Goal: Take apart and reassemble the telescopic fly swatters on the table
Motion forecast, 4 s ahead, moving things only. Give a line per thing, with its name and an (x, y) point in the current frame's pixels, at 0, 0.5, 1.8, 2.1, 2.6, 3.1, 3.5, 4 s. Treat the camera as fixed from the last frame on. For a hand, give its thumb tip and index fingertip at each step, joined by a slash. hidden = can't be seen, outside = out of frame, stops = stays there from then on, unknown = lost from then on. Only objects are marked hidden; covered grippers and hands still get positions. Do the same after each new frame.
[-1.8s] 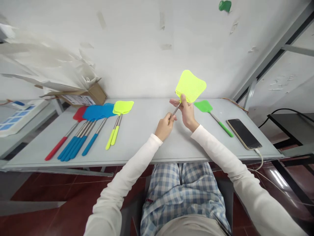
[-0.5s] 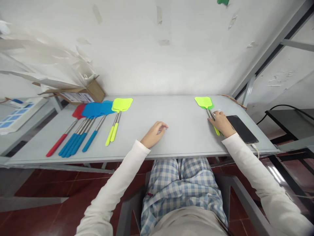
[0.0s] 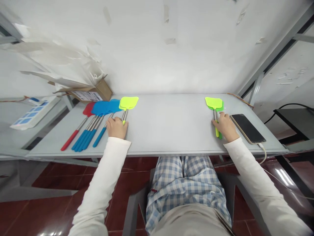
neon yellow fly swatter: (215, 116) (219, 108) stops
neon yellow fly swatter: (125, 117) (146, 109) (185, 94) (185, 98) (183, 98) (179, 101) (177, 102) (184, 94)
green fly swatter: (218, 116) (222, 110) stops
left hand: (127, 122)/(121, 120) (139, 118)/(139, 114) (162, 104)/(162, 105) (162, 108)/(161, 108) (163, 106)/(161, 107) (169, 107)/(167, 108) (169, 108)/(167, 109) (157, 107)/(155, 109)
right hand: (214, 121)/(219, 115) (184, 120)/(181, 121) (207, 83)/(203, 83) (207, 89)/(205, 89) (202, 90)/(201, 89) (187, 93)/(184, 92) (182, 94)/(179, 95) (206, 82)/(206, 83)

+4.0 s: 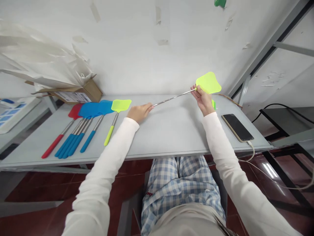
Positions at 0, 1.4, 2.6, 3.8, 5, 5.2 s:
neon yellow fly swatter: (213, 107) (213, 107) (213, 107) (213, 115) stops
neon yellow fly swatter: (178, 96) (177, 96) (198, 112) (209, 115) stops
neon yellow fly swatter: (115, 119) (115, 119) (115, 119) (124, 119) (179, 100) (173, 99)
green fly swatter: (215, 108) (215, 108) (215, 108) (216, 114) stops
left hand: (151, 108)/(148, 110) (158, 110)/(156, 111) (139, 124)/(138, 120) (124, 126)/(123, 122) (160, 110)/(161, 109) (149, 110)/(149, 108)
right hand: (198, 84)/(198, 85) (195, 83)/(193, 82) (197, 115)/(197, 112) (207, 116)/(210, 113) (191, 90)/(192, 91) (196, 86)/(195, 88)

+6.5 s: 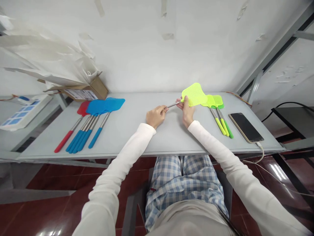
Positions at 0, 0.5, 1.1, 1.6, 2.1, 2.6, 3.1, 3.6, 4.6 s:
neon yellow fly swatter: (176, 104) (174, 104) (184, 97) (180, 101) (176, 103) (180, 100) (208, 113) (211, 113) (213, 113)
blue fly swatter: (104, 121) (104, 121) (104, 121) (104, 121) (104, 121) (104, 121) (104, 121) (105, 119) (190, 101)
left hand: (166, 109)/(166, 108) (169, 111)/(165, 111) (149, 114)/(146, 114) (138, 122)/(136, 125) (168, 110)/(167, 115) (179, 114)/(175, 107) (135, 121)/(135, 118) (106, 125)/(103, 125) (167, 114)/(168, 113)
right hand: (187, 94)/(182, 98) (180, 94)/(176, 98) (218, 76)/(213, 82) (227, 77)/(222, 77) (185, 93)/(181, 95) (177, 107)/(179, 109) (209, 116)/(209, 119) (213, 114)/(214, 113) (208, 86)/(206, 88)

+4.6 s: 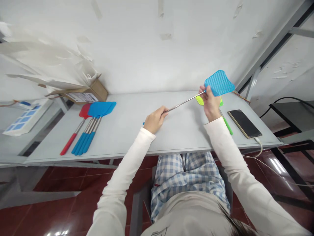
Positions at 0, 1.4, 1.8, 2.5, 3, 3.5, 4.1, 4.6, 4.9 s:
blue fly swatter: (189, 100) (173, 106) (175, 109) (183, 103) (178, 103) (179, 102) (171, 109) (187, 102) (198, 103)
left hand: (167, 114)/(169, 112) (161, 117)/(162, 115) (168, 116)/(168, 114) (163, 119)/(164, 117) (147, 123)/(148, 122) (147, 123)/(148, 122) (166, 114)/(163, 108) (176, 123)/(172, 111) (157, 124)/(159, 123)
right hand: (207, 85)/(205, 87) (187, 94)/(187, 95) (178, 103)/(176, 105) (196, 89)/(193, 92) (209, 84)/(208, 82) (212, 76)/(205, 80) (177, 98)/(175, 102) (176, 104)/(172, 113) (196, 105)/(197, 108)

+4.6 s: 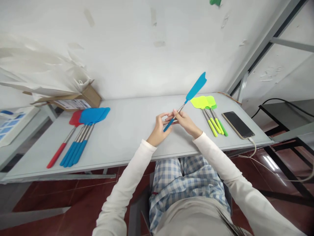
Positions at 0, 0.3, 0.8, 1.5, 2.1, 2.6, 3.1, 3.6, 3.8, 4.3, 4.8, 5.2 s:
blue fly swatter: (183, 106) (193, 106) (200, 115) stops
blue fly swatter: (89, 132) (89, 132) (89, 133) (170, 115) (182, 109) (188, 107) (175, 113) (172, 115) (175, 112) (175, 113) (180, 110) (182, 112)
left hand: (172, 127)/(168, 115) (154, 129)/(155, 127) (94, 138)/(87, 135) (163, 122)/(164, 117) (173, 119)/(176, 119) (162, 128)/(163, 128) (151, 133)/(152, 134) (150, 132)/(152, 132) (151, 129)/(154, 130) (175, 114)/(174, 114) (181, 110)/(181, 114) (181, 112)/(182, 115)
right hand: (172, 108)/(169, 117) (191, 108)/(192, 111) (198, 114)/(201, 112) (176, 107)/(172, 109) (185, 99)/(181, 101) (214, 84)/(210, 86) (193, 93)/(187, 95) (189, 96)/(183, 99) (191, 96)/(185, 98) (191, 99)/(182, 101) (197, 97)/(186, 103) (196, 97)/(184, 103)

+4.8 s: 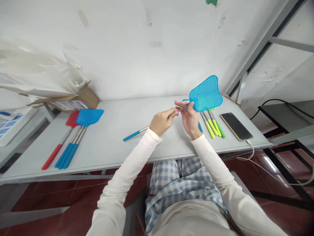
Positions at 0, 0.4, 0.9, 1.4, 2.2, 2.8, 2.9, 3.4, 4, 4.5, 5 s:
blue fly swatter: (173, 113) (174, 115) (186, 111) (183, 105) (171, 110) (175, 109) (175, 109) (182, 102) (182, 102) (179, 104) (170, 111)
left hand: (176, 112)/(177, 116) (177, 114)/(178, 116) (163, 134)/(161, 134) (152, 123)/(154, 125) (165, 119)/(166, 118) (170, 117)/(169, 118) (169, 117)/(169, 118) (158, 123)/(159, 124) (147, 130)/(147, 133) (144, 128)/(143, 131) (166, 121)/(165, 125)
right hand: (192, 99)/(181, 104) (191, 99)/(179, 105) (210, 88)/(198, 94) (208, 85)/(200, 86) (179, 97)/(170, 100) (180, 96)/(178, 102) (181, 95)/(178, 101) (201, 75)/(197, 82) (215, 73)/(208, 75) (213, 78)/(206, 79) (176, 98)/(171, 102)

